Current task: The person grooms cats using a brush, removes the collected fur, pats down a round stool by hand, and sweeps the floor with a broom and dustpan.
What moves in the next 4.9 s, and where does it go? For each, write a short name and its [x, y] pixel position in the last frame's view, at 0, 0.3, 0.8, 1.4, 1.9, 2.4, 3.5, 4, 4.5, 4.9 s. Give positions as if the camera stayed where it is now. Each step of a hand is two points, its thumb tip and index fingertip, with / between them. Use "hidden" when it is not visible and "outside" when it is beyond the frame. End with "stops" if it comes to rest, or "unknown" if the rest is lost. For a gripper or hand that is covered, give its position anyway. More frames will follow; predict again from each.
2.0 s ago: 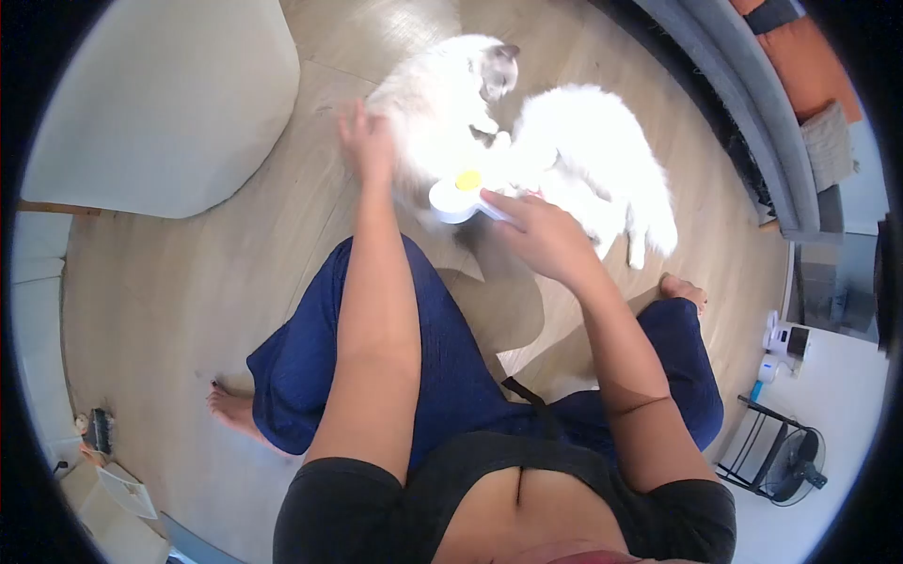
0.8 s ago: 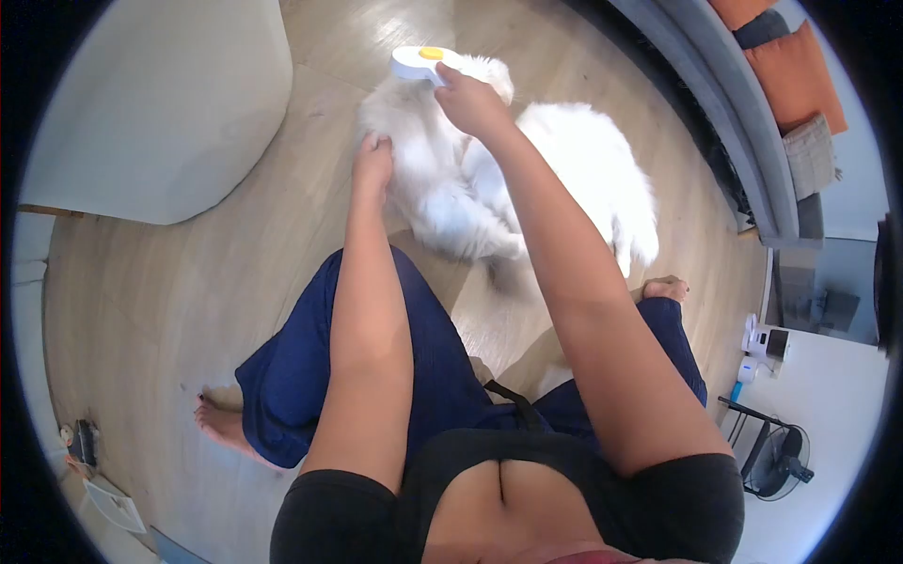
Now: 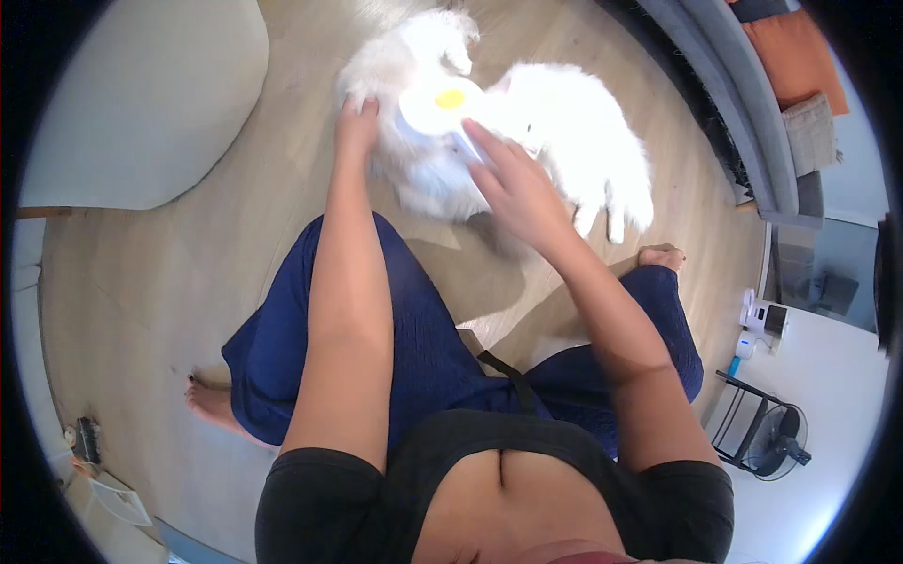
white pet brush with yellow button: [453, 121] [445, 59] [442, 157] [543, 137] [557, 181] [557, 176] [623, 185] [625, 140] [660, 209] [593, 116]
left hand: [374, 95]/[356, 95] [365, 101]/[354, 105] [349, 111]/[343, 100] [428, 90]/[414, 64] [497, 149]/[504, 97] [483, 120]/[482, 76] [528, 188]/[563, 146] [533, 186]/[555, 147] stops
right hand: [479, 170]/[474, 125] [450, 81]/[455, 71] [465, 195]/[462, 166] [558, 180]/[554, 139] [575, 206]/[580, 175] [571, 204]/[577, 178] [630, 199]/[638, 189] [632, 157]/[639, 142] [663, 222]/[670, 215] [609, 131]/[607, 118]

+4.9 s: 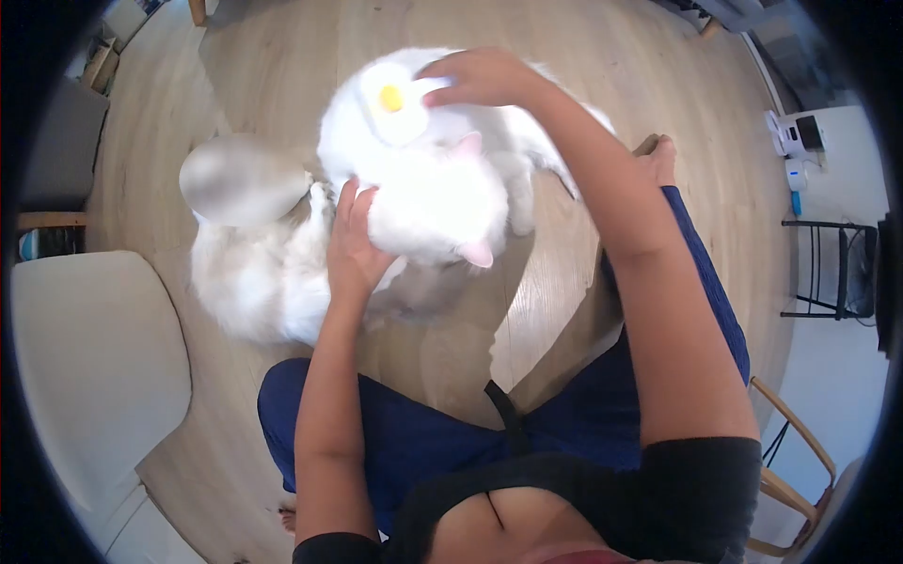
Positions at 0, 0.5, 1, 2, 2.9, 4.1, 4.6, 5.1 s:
white pet brush with yellow button: [405, 99] [415, 81] [529, 73] [561, 74] [517, 83] [449, 186] [476, 141] [524, 113]
left hand: [404, 233]/[373, 189] [401, 232]/[378, 188] [398, 232]/[377, 191] [508, 302]/[515, 239] [353, 203]/[356, 191] [361, 207]/[352, 159] [444, 224]/[441, 191] [475, 196]/[453, 205]
right hand: [432, 103]/[431, 80] [427, 71]/[433, 70] [523, 62]/[541, 56] [566, 70]/[575, 80] [501, 54]/[500, 59] [407, 156]/[429, 153] [498, 102]/[505, 110] [555, 91]/[560, 95]

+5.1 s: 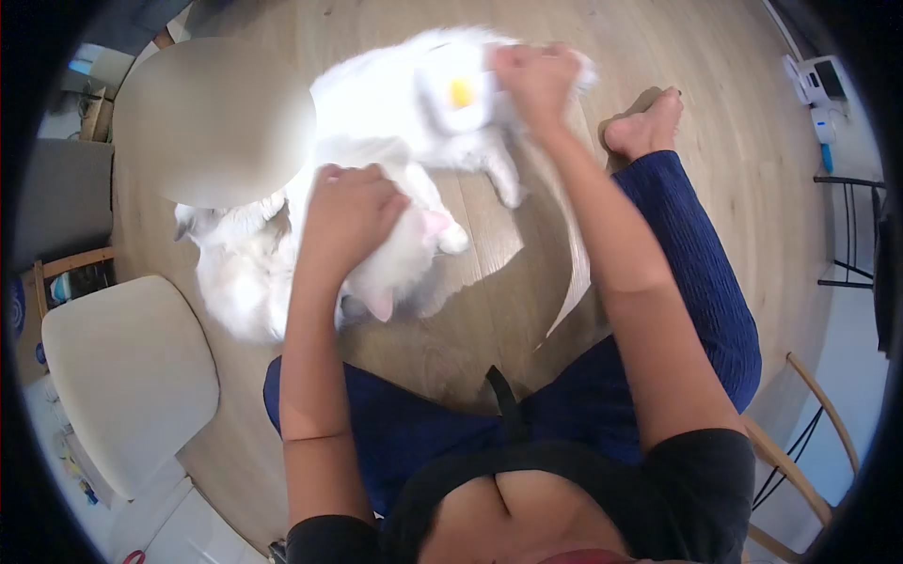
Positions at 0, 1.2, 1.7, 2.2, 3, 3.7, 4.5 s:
white pet brush with yellow button: [466, 87] [405, 91] [330, 201] [428, 167] [371, 214] [503, 76] [487, 77]
left hand: [401, 194]/[387, 204] [312, 179]/[290, 167] [283, 178]/[288, 170] [313, 194]/[315, 170] [296, 179]/[285, 159] [286, 174]/[275, 157] [290, 170]/[294, 158]
right hand: [493, 57]/[506, 59] [427, 71]/[446, 76] [355, 205]/[353, 169] [457, 179]/[453, 152] [399, 202]/[377, 189] [527, 80]/[520, 61] [504, 88]/[498, 65]

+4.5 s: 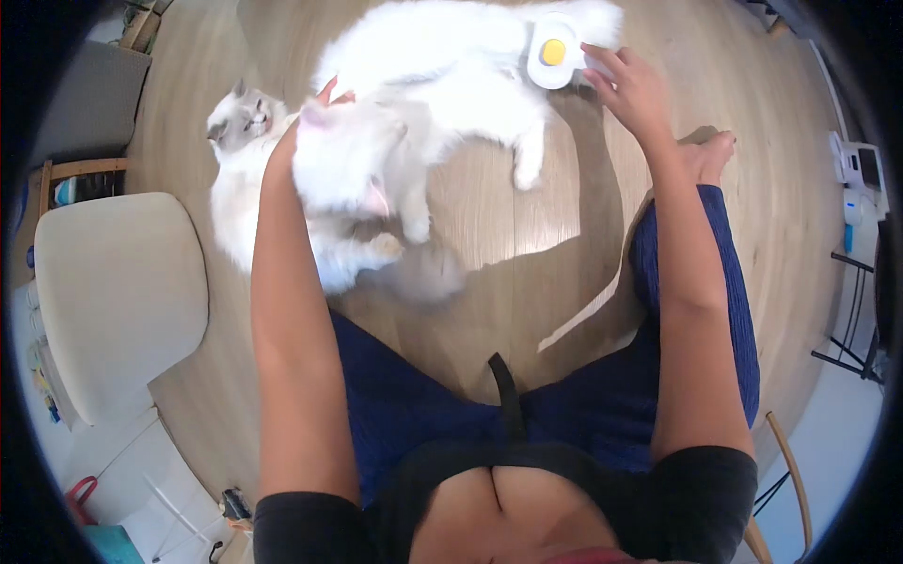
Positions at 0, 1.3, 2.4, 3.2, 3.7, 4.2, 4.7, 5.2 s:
white pet brush with yellow button: [563, 55] [520, 115] [600, 188] [615, 217] [607, 246] [583, 248] [585, 236] [566, 249]
left hand: [335, 96]/[340, 88] [327, 149]/[339, 134] [502, 225]/[471, 134] [574, 214]/[547, 101] [568, 232]/[555, 162] [565, 201]/[556, 178] [605, 263]/[596, 237] [467, 172]/[459, 157]
right hand: [578, 70]/[577, 47] [536, 134]/[544, 115] [632, 242]/[596, 170] [606, 247]/[613, 175] [595, 285]/[605, 191] [559, 288]/[581, 194] [568, 274]/[583, 194] [549, 283]/[554, 216]

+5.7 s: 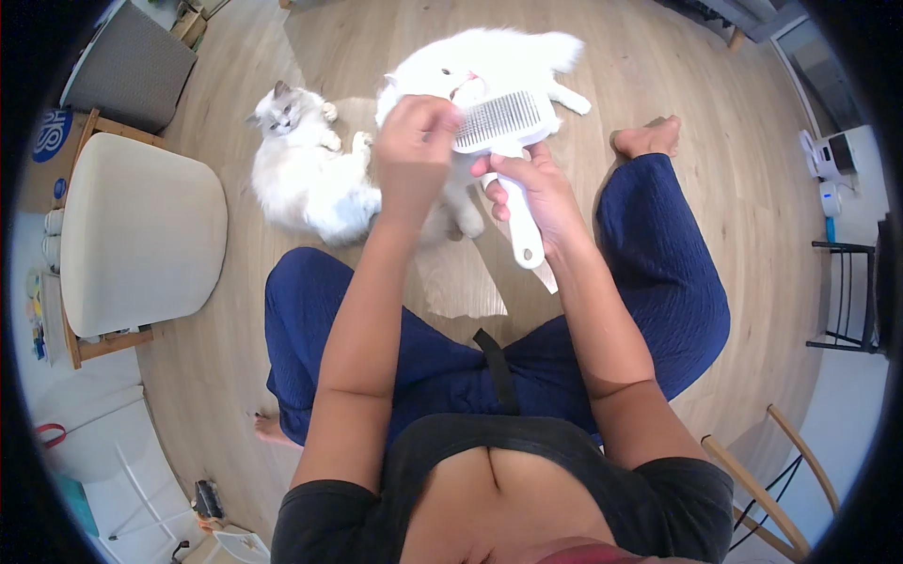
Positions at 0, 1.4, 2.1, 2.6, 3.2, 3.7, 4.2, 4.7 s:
white pet brush with yellow button: [508, 148] [178, 297] outside outside outside outside outside outside
clump of white cat fur: [454, 120] [139, 279] outside outside outside outside hidden hidden
left hand: [457, 117]/[451, 111] [141, 275]/[143, 268] outside outside outside outside outside outside
right hand: [492, 159]/[502, 133] [197, 288]/[95, 290] outside outside outside outside outside outside

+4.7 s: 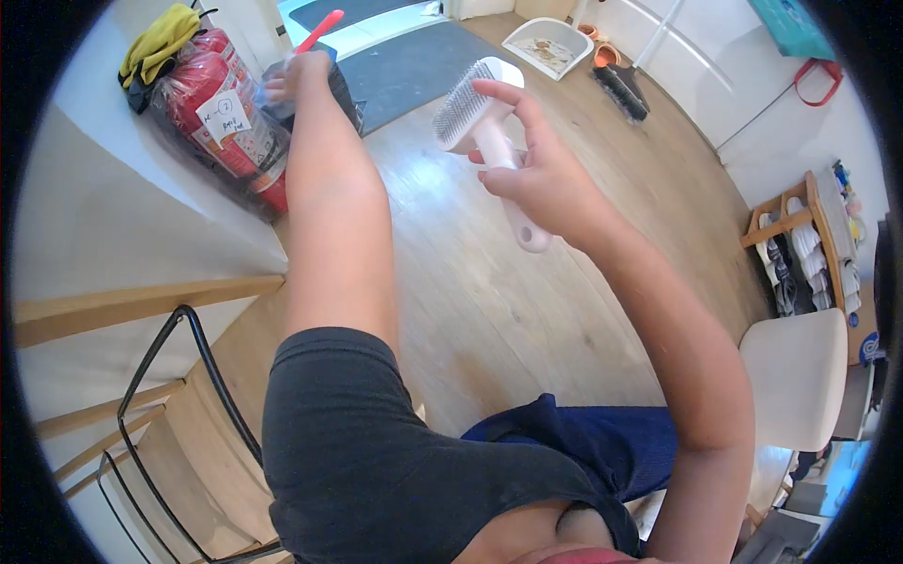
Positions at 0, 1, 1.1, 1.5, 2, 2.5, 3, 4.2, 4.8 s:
white pet brush with yellow button: [487, 131] [653, 193] [704, 214] [812, 434] outside outside [662, 555] outside outside
left hand: [314, 55]/[292, 65] [588, 163]/[590, 159] [653, 190]/[650, 180] [824, 403]/[824, 393] outside outside [674, 539]/[683, 540] [664, 544]/[677, 540] [666, 539]/[680, 534]
right hand: [489, 179]/[479, 94] [642, 232]/[680, 156] [688, 253]/[730, 203] [800, 436]/[813, 428] outside outside [658, 562]/[657, 562] outside outside

